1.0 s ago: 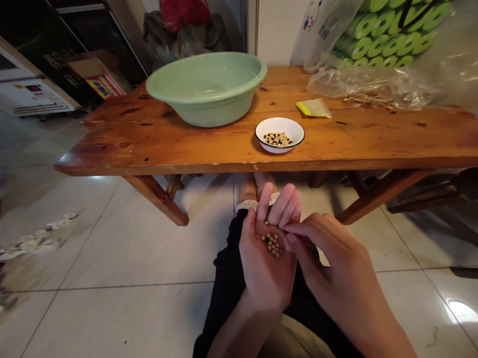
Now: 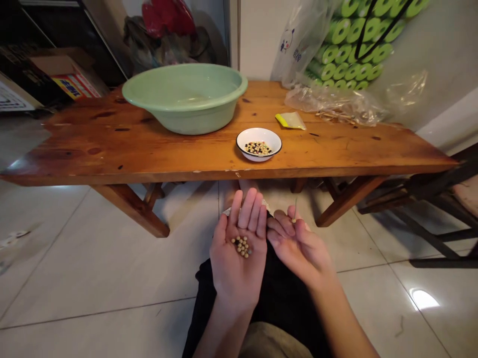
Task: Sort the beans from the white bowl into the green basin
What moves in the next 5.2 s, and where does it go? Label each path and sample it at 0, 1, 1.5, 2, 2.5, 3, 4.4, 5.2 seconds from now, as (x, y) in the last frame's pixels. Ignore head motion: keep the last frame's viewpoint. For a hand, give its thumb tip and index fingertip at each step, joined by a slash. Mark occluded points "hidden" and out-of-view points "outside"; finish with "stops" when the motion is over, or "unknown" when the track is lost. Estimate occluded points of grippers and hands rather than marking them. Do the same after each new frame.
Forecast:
handful of beans: (242, 246) (238, 235) (241, 234) (239, 235) (239, 239) (241, 240) (238, 238) (238, 236)
left hand: (227, 215)/(239, 194) (232, 209)/(235, 212) (238, 210)/(237, 215) (234, 208)/(236, 206) (217, 207)/(235, 185) (206, 208)/(237, 184) (210, 208)/(233, 186) (211, 207)/(233, 187)
right hand: (297, 217)/(290, 206) (270, 123)/(275, 115) (273, 120)/(280, 115) (266, 124)/(268, 125) (267, 245)/(258, 244) (273, 250)/(262, 247) (270, 249)/(257, 244) (272, 248)/(261, 247)

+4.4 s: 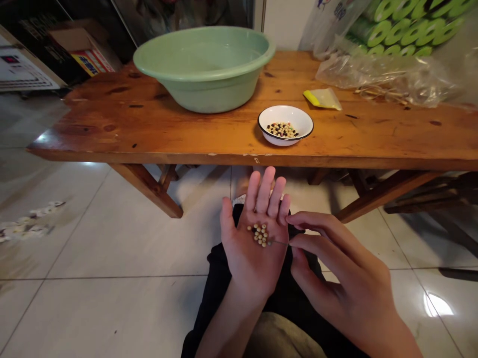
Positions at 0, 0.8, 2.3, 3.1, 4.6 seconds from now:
handful of beans: (260, 234) (259, 231) (251, 228) (247, 224) hidden
left hand: (228, 196)/(257, 173) (229, 195)/(257, 173) (234, 198)/(247, 178) (233, 196)/(241, 177) (252, 236)/(261, 239)
right hand: (299, 250)/(284, 243) (301, 249)/(288, 247) (335, 204)/(328, 200) (293, 107)/(286, 112) (248, 238)/(244, 244)

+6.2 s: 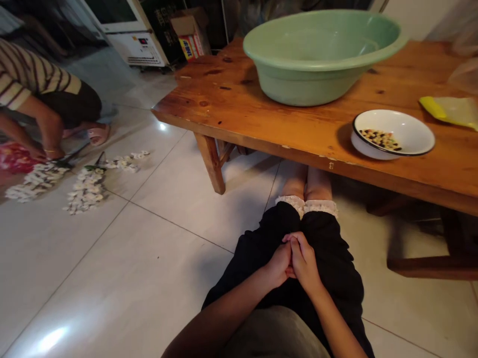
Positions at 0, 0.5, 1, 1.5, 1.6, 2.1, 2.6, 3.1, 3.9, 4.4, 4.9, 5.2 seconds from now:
handful of beans: hidden hidden hidden hidden hidden (344, 270) (334, 270) (335, 271) (302, 250) (304, 238) (349, 265) (356, 275)
thin needle: hidden hidden hidden hidden (372, 252) (376, 289) (360, 285) (349, 281) hidden hidden hidden hidden
left hand: (294, 238)/(301, 245) (295, 238)/(301, 244) (296, 239)/(304, 249) (308, 222)/(303, 236) (316, 216)/(314, 231) (334, 223)/(374, 216) (323, 225)/(360, 216) (321, 226)/(355, 219) (297, 219)/(312, 204) (298, 205)/(316, 191) (333, 217)/(376, 204) (337, 222)/(388, 212)
right hand: (292, 238)/(286, 242) (293, 238)/(287, 241) (300, 236)/(293, 240) (362, 246)/(356, 245) (381, 258)/(375, 261) (387, 304)/(396, 313) (374, 301)/(376, 306) (362, 294)/(354, 287) outside (467, 141)/(464, 144) (371, 282)/(363, 272) (376, 290)/(364, 280)

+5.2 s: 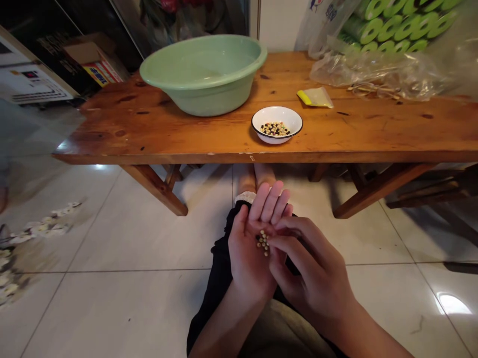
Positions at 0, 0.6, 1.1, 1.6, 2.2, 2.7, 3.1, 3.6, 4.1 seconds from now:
handful of beans: (263, 242) (261, 241) (261, 240) (261, 241) (254, 239) (222, 233) (211, 236) (213, 231) (261, 238)
left hand: (248, 205)/(266, 186) (248, 206)/(267, 188) (247, 206)/(265, 190) (247, 209)/(264, 194) (243, 207)/(251, 193) (213, 211)/(209, 196) (203, 215)/(195, 204) (205, 210)/(200, 194) (249, 206)/(263, 186)
right hand: (278, 246)/(268, 243) (277, 243)/(267, 241) (274, 242)/(264, 239) (274, 241)/(260, 229) (292, 234)/(282, 221) (321, 221)/(326, 222) (325, 144)/(327, 144) (291, 107)/(291, 110) (276, 232)/(268, 229)

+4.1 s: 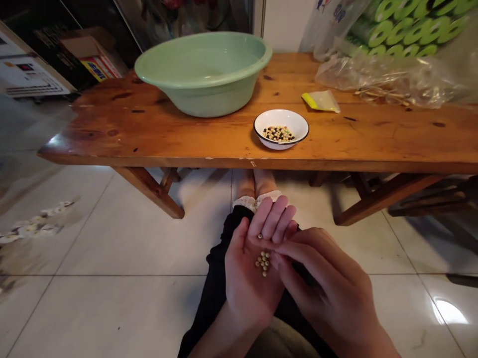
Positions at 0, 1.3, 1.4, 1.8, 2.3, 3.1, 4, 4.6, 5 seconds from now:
handful of beans: (263, 262) (261, 265) (261, 264) (247, 257) (240, 253) (244, 253) (251, 259) (252, 260) (255, 260)
left hand: (249, 220)/(266, 201) (243, 224)/(255, 200) (242, 224)/(255, 200) (232, 222)/(241, 199) (227, 221)/(234, 199) (229, 215)/(239, 193) (235, 221)/(246, 198) (234, 221)/(246, 200) (238, 222)/(253, 201)
right hand: (281, 256)/(272, 254) (276, 249)/(266, 249) (277, 248)/(269, 248) (301, 243)/(287, 229) (299, 108)/(301, 107) (272, 241)/(258, 234) (272, 263)/(265, 258) stops

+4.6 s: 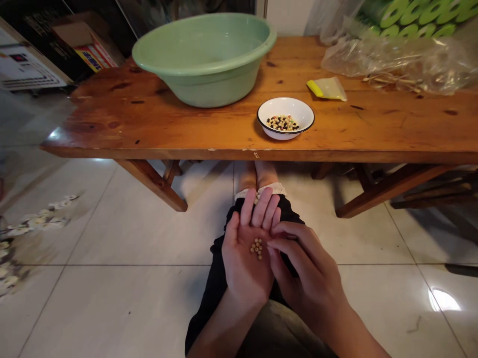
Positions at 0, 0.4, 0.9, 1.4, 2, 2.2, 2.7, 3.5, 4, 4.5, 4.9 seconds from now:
handful of beans: (257, 248) (260, 248) (257, 244) (248, 242) (231, 239) (225, 230) (230, 224) (228, 222) (245, 209) (261, 196) (267, 200)
left hand: (239, 211)/(251, 190) (242, 212)/(257, 191) (242, 211)/(256, 191) (236, 211)/(243, 190) (218, 208)/(224, 187) (216, 201)/(221, 180) (228, 201)/(221, 209) (228, 202)/(219, 212) unknown
right hand: (274, 250)/(268, 245) (277, 250)/(267, 246) (278, 242)/(271, 224) (313, 188)/(312, 189) (311, 82)/(307, 92) (365, 109)/(358, 117) (336, 182)/(329, 189) (258, 202)/(257, 209) (245, 194)/(239, 204) (300, 193)/(288, 201) (330, 195)/(322, 178)

